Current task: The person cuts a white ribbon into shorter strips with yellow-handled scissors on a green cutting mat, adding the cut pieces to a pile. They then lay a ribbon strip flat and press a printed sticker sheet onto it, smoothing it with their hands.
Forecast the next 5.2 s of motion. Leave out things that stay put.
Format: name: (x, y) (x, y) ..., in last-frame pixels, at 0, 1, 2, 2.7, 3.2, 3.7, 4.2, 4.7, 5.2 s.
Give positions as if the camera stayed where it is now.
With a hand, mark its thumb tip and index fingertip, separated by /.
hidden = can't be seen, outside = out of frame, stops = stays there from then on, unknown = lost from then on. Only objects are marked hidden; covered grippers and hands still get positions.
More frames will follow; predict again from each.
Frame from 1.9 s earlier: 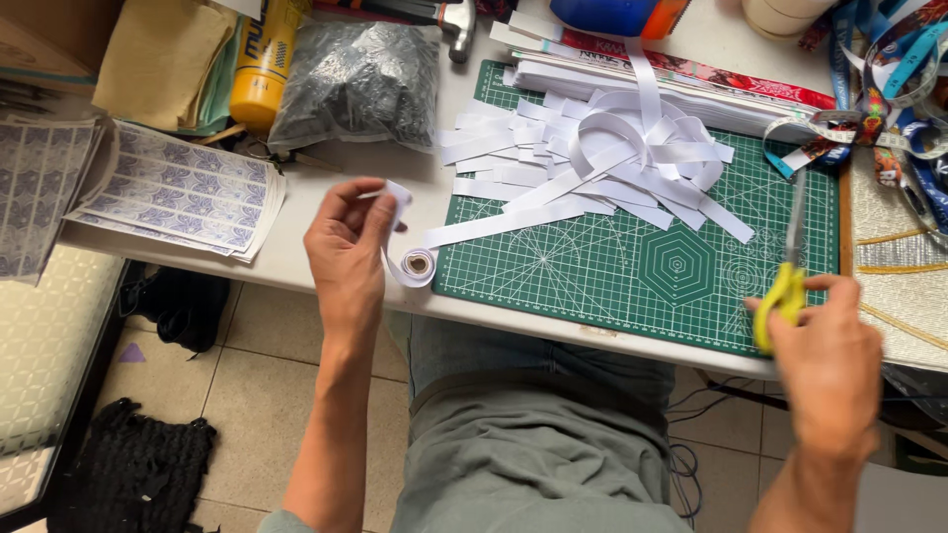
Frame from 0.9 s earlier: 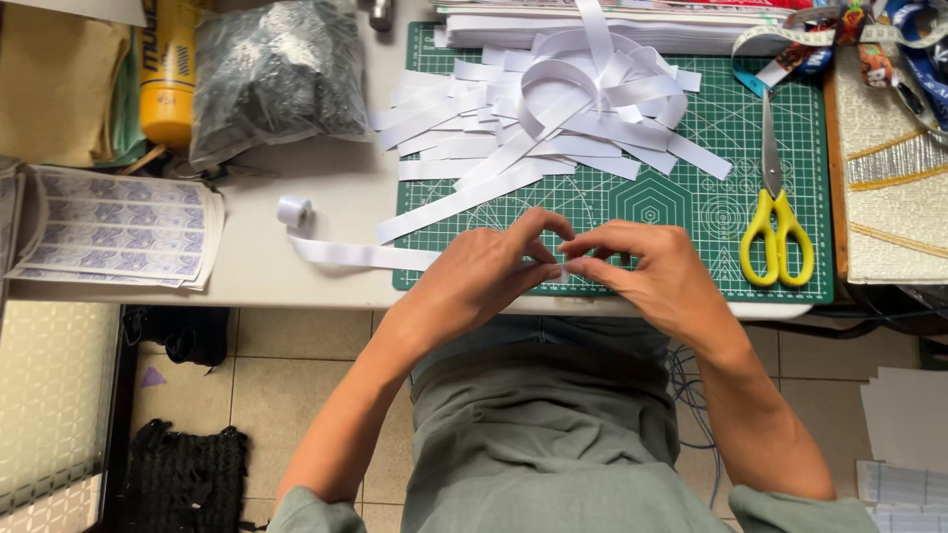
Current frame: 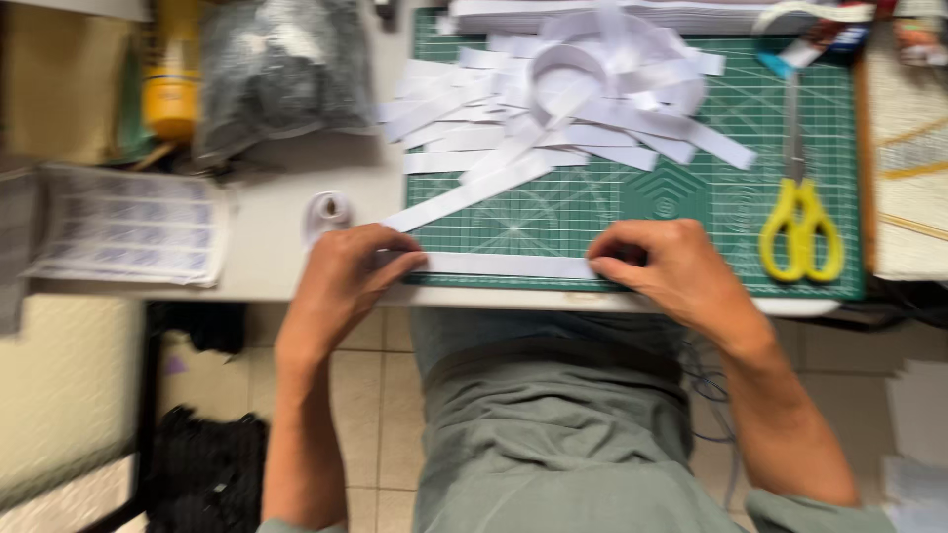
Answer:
yellow-handled scissors: (797, 190) (797, 190) (798, 194) (545, 335) (514, 319) (516, 323) (715, 267) (785, 183) (785, 183)
small roll of white ribbon: (329, 212) (322, 213) (379, 218) (383, 226) (386, 231) (384, 231) (396, 234) (363, 225) (375, 264)
white ribbon strip: hidden hidden hidden (535, 194) (531, 196) (526, 199) (491, 132) stops
left hand: (425, 256)/(420, 245) (402, 264)/(389, 253) (486, 218)/(492, 218) (491, 235)/(492, 216) (491, 244)/(470, 244) (481, 243)/(449, 257) (360, 213)/(347, 215) (250, 211)/(233, 215) (419, 236)/(403, 202)
right hand: (599, 266)/(596, 252) (586, 264)/(582, 253) (789, 240)/(800, 204) (564, 379)/(541, 325) (531, 355)/(519, 310) (528, 355)/(529, 326) (709, 253)/(768, 220) (714, 196)/(718, 161) (514, 201)/(511, 159)

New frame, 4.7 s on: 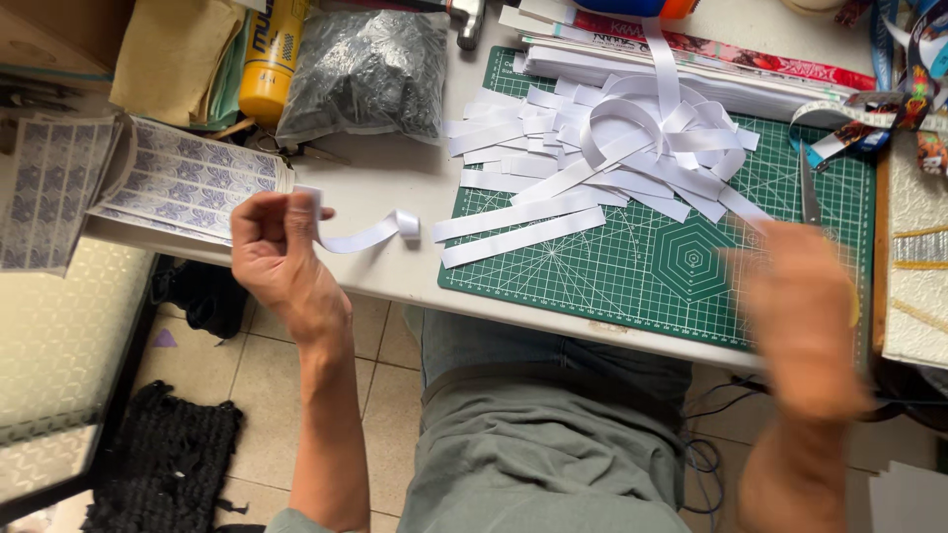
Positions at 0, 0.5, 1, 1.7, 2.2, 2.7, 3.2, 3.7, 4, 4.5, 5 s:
yellow-handled scissors: (812, 207) (812, 207) (812, 207) (812, 207) (812, 207) (812, 207) (812, 207) (820, 249) (799, 308) (596, 374) (562, 343)
small roll of white ribbon: (404, 225) (410, 262) (413, 231) (408, 257) (410, 262) (413, 264) (422, 270) (447, 262) (478, 250) (486, 254) (493, 272)
left hand: (307, 191)/(290, 192) (456, 244)/(449, 210) (493, 267)/(489, 253) (445, 263)/(430, 259) (446, 262)/(439, 255) (448, 269)/(438, 262) (449, 272)/(436, 270) (485, 254)/(483, 258) (515, 236)/(516, 241) (521, 237)/(524, 232) (533, 261)/(527, 243)
right hand: (732, 260)/(740, 228) (549, 229)/(553, 191) (584, 269)/(578, 250) (601, 297)/(599, 288) (606, 299)/(605, 286) (611, 301)/(611, 293) (692, 279)/(699, 261) (792, 297)/(838, 265) (785, 357)/(787, 316) (602, 421)/(563, 371) (556, 393)/(536, 343)

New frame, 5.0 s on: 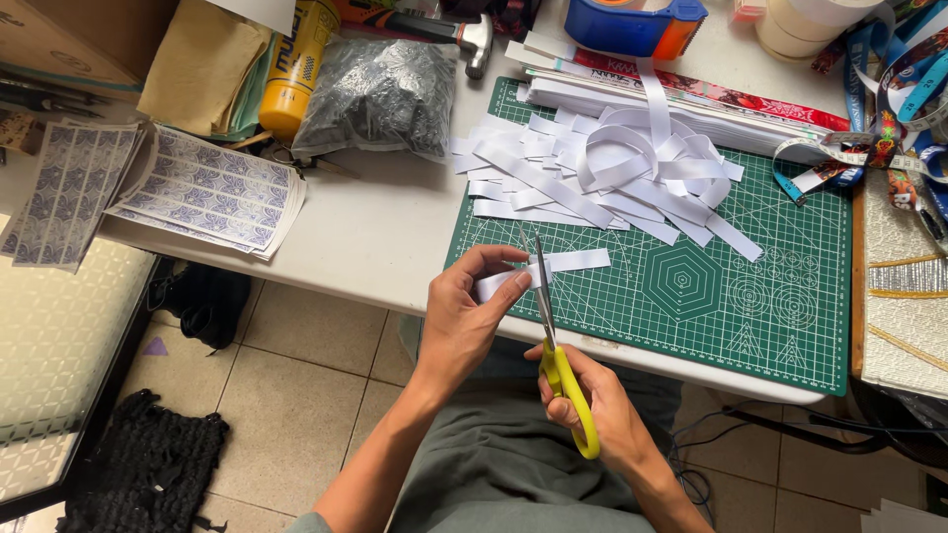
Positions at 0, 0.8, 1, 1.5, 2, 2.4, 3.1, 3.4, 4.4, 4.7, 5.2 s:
yellow-handled scissors: (554, 348) (545, 346) (547, 347) (802, 325) (814, 314) stops
small roll of white ribbon: (490, 286) (476, 288) (466, 285) (434, 289) (505, 314) (609, 362) (691, 359) (589, 341) (86, 221) outside hidden
white ribbon strip: (570, 261) (569, 260) (559, 261) (524, 252) stops
left hand: (529, 276)/(523, 259) (515, 276)/(509, 258) (502, 274)/(497, 256) (413, 277)/(431, 257) (492, 302)/(524, 269) (596, 339)/(649, 285) (652, 327)/(693, 332) (557, 334)/(582, 322) (74, 212)/(89, 202) outside outside
right hand: (547, 405)/(529, 358) (530, 394)/(529, 375) (529, 394)/(530, 381) (765, 354)/(810, 363) (809, 351)/(835, 341) (617, 397)/(651, 337) (692, 368)/(711, 343) (599, 347)/(601, 324) (520, 377)/(505, 358) (514, 396)/(502, 377) (477, 438)/(469, 420)

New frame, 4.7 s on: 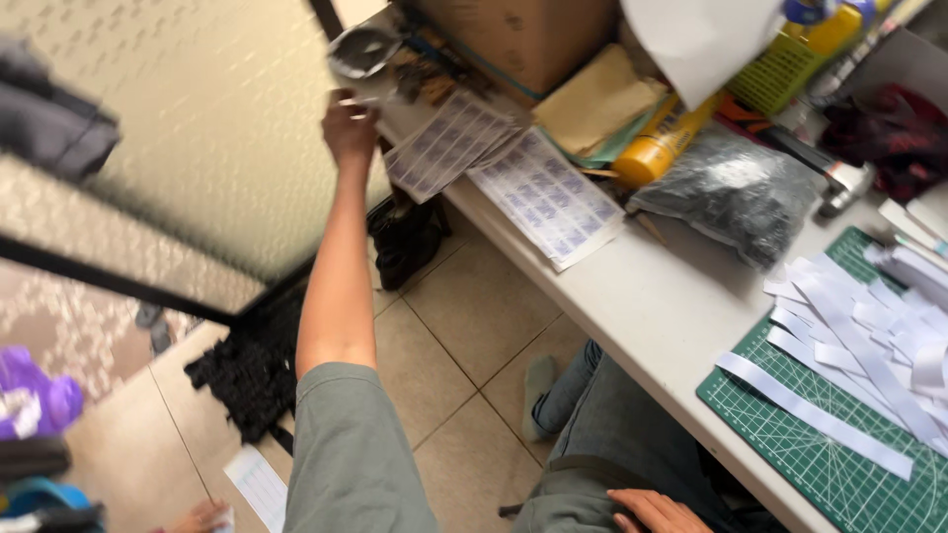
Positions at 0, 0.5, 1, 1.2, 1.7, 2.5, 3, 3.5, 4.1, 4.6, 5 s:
white ribbon strip: (815, 415) (815, 415) (815, 415) (791, 416) (828, 441) (854, 466) (854, 466) (831, 448) (816, 437) (821, 450) (820, 452)
left hand: (378, 81)/(359, 71) (373, 73)/(372, 50) unknown
right hand: (610, 511)/(607, 483) (572, 531)/(571, 507) (793, 516)/(806, 504) outside (938, 453)/(939, 436) (939, 482)/(942, 448) (828, 450)/(842, 415) (886, 495)/(891, 457) (841, 468)/(857, 447) (835, 501)/(846, 464) (816, 481)/(839, 466)

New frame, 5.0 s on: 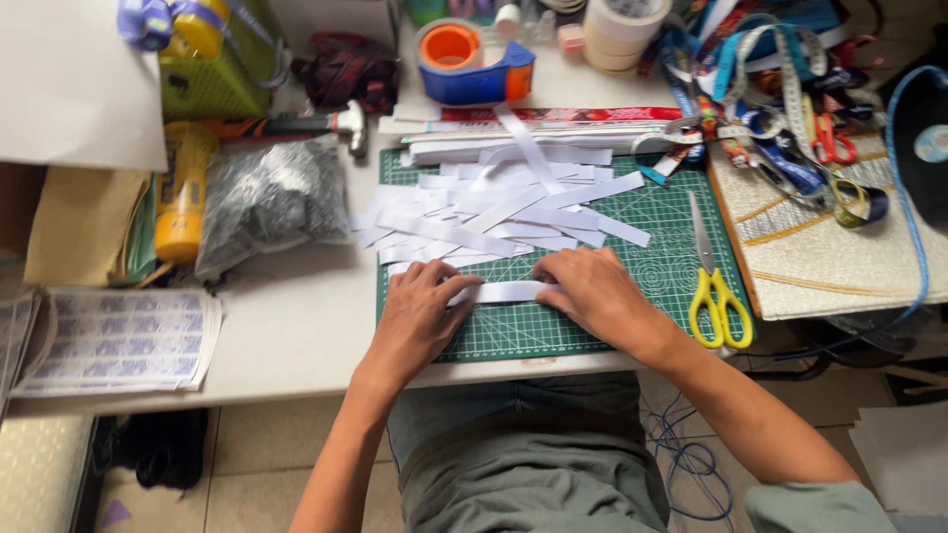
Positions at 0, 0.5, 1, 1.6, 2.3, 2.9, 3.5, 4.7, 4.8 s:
white ribbon strip: (507, 292) (508, 297) (486, 327) (509, 329) stops
left hand: (471, 302)/(478, 283) (457, 304)/(465, 286) (407, 320)/(411, 295) (474, 243)/(480, 218) (455, 268)/(452, 260) (484, 258)/(489, 232) (469, 273)/(464, 266) (485, 265)/(478, 218) (485, 264)/(476, 215)
right hand: (538, 299)/(537, 278) (548, 309)/(541, 290) (534, 317)/(536, 301) (575, 235)/(574, 212) (544, 247)/(542, 233) (527, 261)/(515, 233) (546, 270)/(550, 258) (523, 266)/(518, 215) (520, 266)/(515, 208)

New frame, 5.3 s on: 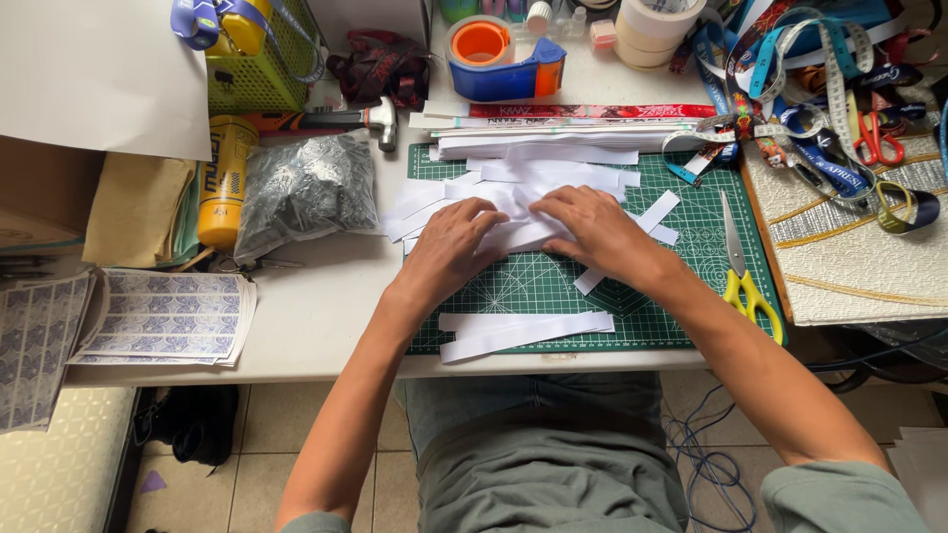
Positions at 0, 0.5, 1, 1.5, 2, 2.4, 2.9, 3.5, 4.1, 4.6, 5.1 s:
pile of white ribbon strips: (518, 207) (515, 215) (510, 214) (504, 225) (499, 221) (510, 215) (551, 220) (533, 223) (533, 221) (551, 161) (351, 282)
left hand: (503, 255)/(504, 212) (496, 266)/(495, 212) (516, 266)/(479, 180) (468, 192)/(465, 172) (457, 171)/(452, 164) (450, 153)/(450, 145) (560, 225)/(555, 206) (522, 257)/(519, 159) (515, 242)/(515, 206) (548, 192)/(536, 151) (326, 297)/(328, 295)
right hand: (543, 253)/(532, 203) (535, 270)/(522, 189) (539, 260)/(522, 178) (544, 254)/(524, 199) (545, 245)/(538, 189) (550, 220)/(557, 196) (567, 204)/(557, 189) (551, 239)/(552, 202) (558, 237)/(560, 214) (584, 163)/(575, 136) (384, 284)/(376, 270)

